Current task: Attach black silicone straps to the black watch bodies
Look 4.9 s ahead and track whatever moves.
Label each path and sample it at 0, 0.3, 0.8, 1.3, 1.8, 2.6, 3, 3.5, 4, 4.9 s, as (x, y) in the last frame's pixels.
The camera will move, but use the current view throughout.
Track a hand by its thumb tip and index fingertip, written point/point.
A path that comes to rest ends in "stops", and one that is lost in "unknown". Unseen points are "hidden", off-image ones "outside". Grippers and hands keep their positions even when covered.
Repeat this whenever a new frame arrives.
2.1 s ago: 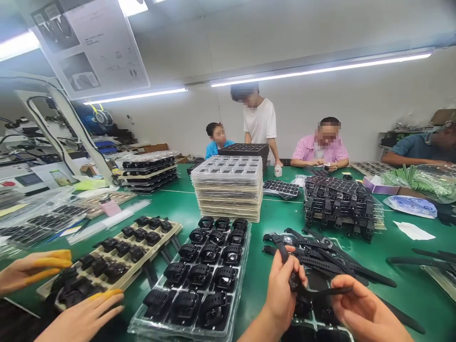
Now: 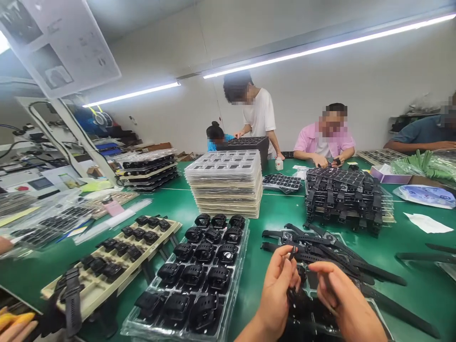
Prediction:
black watch with silicone straps: (301, 280) (315, 287) (319, 293) (320, 310) (335, 340) (320, 320) (329, 318) (332, 314) (328, 284) (324, 280)
left hand: (289, 260)/(296, 253) (306, 275)/(314, 267) (320, 284)/(325, 272) (317, 283)/(327, 289) (337, 297)/(342, 326) (323, 278)/(334, 305) (331, 290)/(344, 322) (331, 291)/(340, 314) (315, 292)/(324, 271) (313, 285)/(321, 284)
right hand: (332, 272)/(311, 270) (323, 268)/(318, 273) (326, 268)/(324, 262) (316, 275)/(304, 275) (325, 262)/(330, 280) (327, 266)/(327, 276) (341, 251)/(339, 259) (346, 250)/(343, 254) (324, 259)/(315, 264) (323, 264)/(313, 274)

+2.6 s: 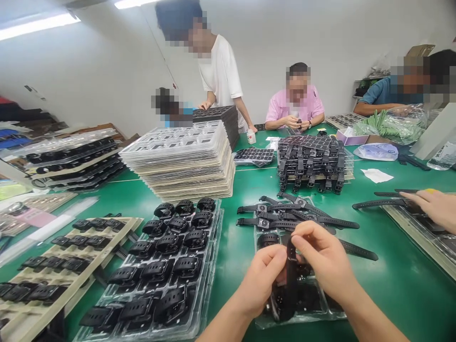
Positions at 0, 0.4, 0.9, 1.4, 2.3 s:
black watch with silicone straps: (288, 287) (296, 282) (299, 276) (295, 251) (292, 248)
left hand: (290, 248)/(301, 268) (298, 257)/(309, 279) (298, 258)/(307, 272) (284, 261)/(291, 241) (283, 254)/(290, 251)
right hand: (294, 235)/(294, 244) (307, 219)/(306, 225) (312, 217)/(309, 220) (292, 229)/(285, 234) (291, 234)/(282, 244)

